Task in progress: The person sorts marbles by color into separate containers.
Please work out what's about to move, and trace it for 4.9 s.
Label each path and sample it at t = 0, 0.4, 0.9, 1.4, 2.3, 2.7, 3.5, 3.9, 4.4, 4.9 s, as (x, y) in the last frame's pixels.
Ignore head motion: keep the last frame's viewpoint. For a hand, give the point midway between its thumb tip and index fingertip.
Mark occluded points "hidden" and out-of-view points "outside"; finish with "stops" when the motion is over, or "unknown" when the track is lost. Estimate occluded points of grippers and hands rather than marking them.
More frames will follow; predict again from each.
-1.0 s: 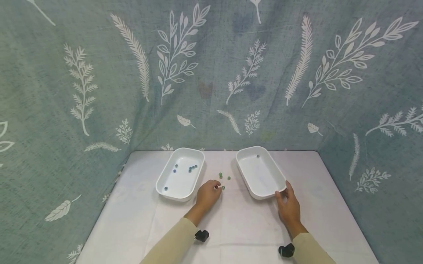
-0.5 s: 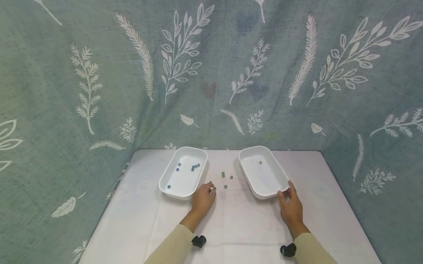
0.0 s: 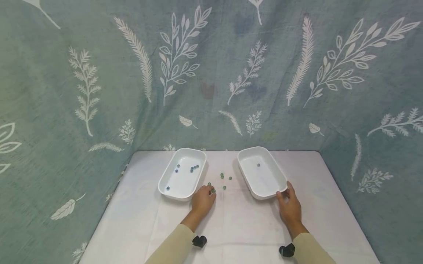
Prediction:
green glass marble: (213, 191) (217, 188) (217, 193) (227, 189) (235, 183) (238, 182) (240, 177) (243, 177) (261, 189) (261, 189)
left hand: (207, 190) (208, 192) (211, 192) (221, 185) (234, 177) (238, 178) stops

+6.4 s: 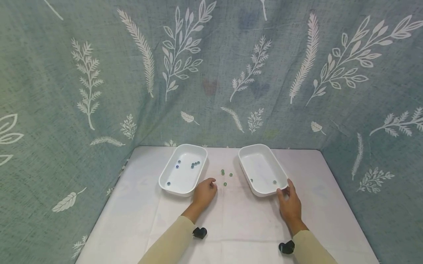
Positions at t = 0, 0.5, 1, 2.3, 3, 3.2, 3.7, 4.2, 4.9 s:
green glass marble: (211, 181) (213, 183) (215, 185) (221, 181) (230, 178) (233, 177) (235, 175) (243, 173) (247, 173)
left hand: (208, 182) (204, 181) (208, 184) (217, 182) (225, 178) (227, 178) (231, 174) (237, 173) (240, 173)

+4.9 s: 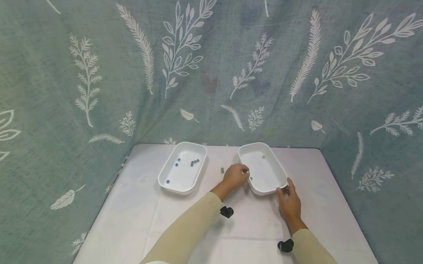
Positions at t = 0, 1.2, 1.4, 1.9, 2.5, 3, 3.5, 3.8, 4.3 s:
green glass marble: (248, 172) (245, 159) stops
left hand: (240, 172) (240, 172) (237, 171) (226, 170) (216, 175) (217, 178) (217, 182) stops

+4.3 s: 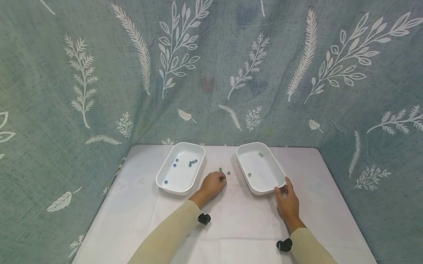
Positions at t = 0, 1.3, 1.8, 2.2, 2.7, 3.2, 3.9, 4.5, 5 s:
green glass marble: (223, 180) (236, 173) (241, 170) (242, 169) (243, 168) (243, 167) (244, 167) (244, 167) (246, 162)
left hand: (218, 180) (228, 170) (232, 169) (235, 168) stops

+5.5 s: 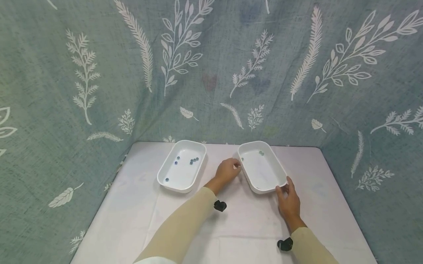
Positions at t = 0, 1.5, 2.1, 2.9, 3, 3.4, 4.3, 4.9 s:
green glass marble: (221, 170) (221, 170) (221, 171) (222, 172) (222, 173) (224, 174) (231, 170) (239, 164)
left hand: (232, 166) (214, 170) (215, 171) (217, 173) (218, 173) (218, 174) (225, 169) (232, 163)

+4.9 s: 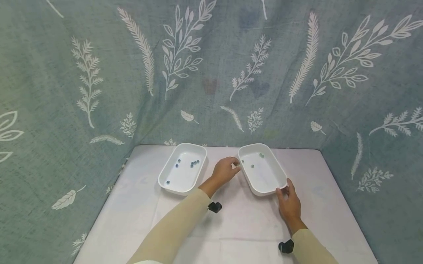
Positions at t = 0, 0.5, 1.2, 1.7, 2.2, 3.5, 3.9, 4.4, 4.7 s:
green glass marble: (239, 166) (241, 163) (241, 159) (244, 160) (244, 157) (274, 179) stops
left hand: (232, 165) (235, 163) (234, 160) (236, 160) (235, 158) (229, 162) (226, 168) (224, 173) (224, 173)

